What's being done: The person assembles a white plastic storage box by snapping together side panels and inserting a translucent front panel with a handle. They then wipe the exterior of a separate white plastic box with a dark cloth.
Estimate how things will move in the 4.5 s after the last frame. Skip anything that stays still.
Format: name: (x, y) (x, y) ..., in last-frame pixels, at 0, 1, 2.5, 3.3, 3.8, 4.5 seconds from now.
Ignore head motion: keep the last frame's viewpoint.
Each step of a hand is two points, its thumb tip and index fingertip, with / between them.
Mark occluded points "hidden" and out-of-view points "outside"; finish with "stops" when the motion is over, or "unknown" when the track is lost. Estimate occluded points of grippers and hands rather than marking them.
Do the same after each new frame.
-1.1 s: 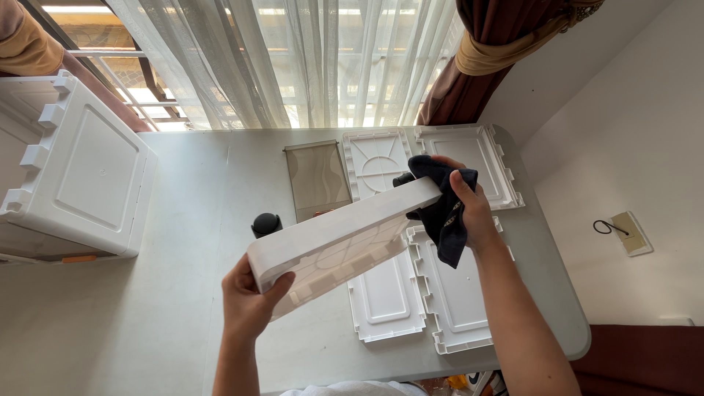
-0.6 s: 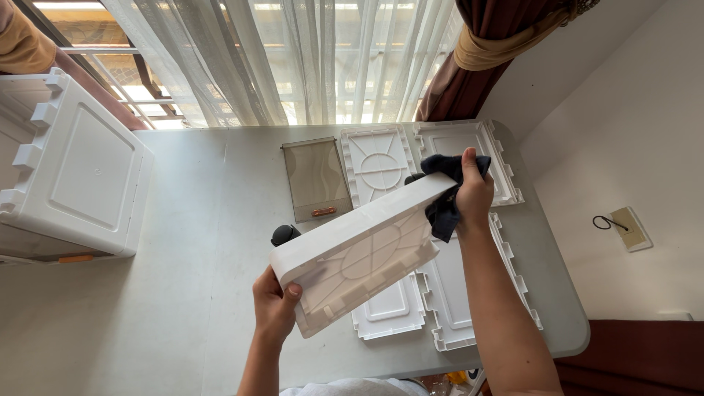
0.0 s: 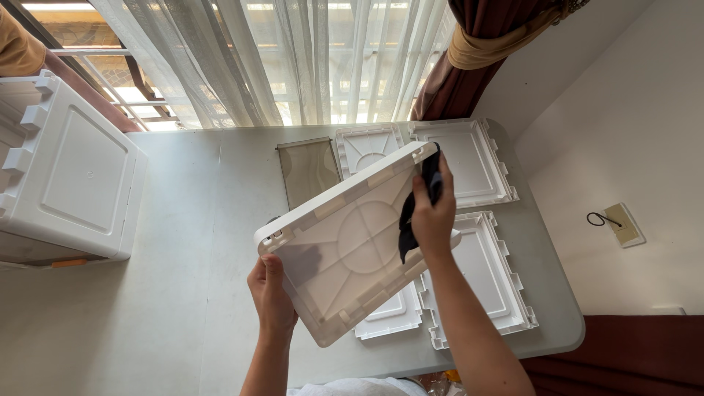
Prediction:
white plastic wheeled base panel: (352, 240) (354, 227) (370, 204) (391, 211) (383, 209) (337, 172)
dark cloth: (419, 204) (417, 183) (331, 230) (340, 214) (345, 203) (329, 244)
left hand: (269, 257)/(293, 245) (275, 250)/(300, 239) (269, 201)/(299, 200) (270, 203)/(312, 197) (257, 199)/(300, 189) (253, 174)/(277, 174)
right hand: (417, 178)/(436, 154) (424, 158)/(437, 132) (334, 262)/(296, 237) (334, 241)/(299, 218) (339, 231)/(301, 215) (337, 271)/(294, 261)

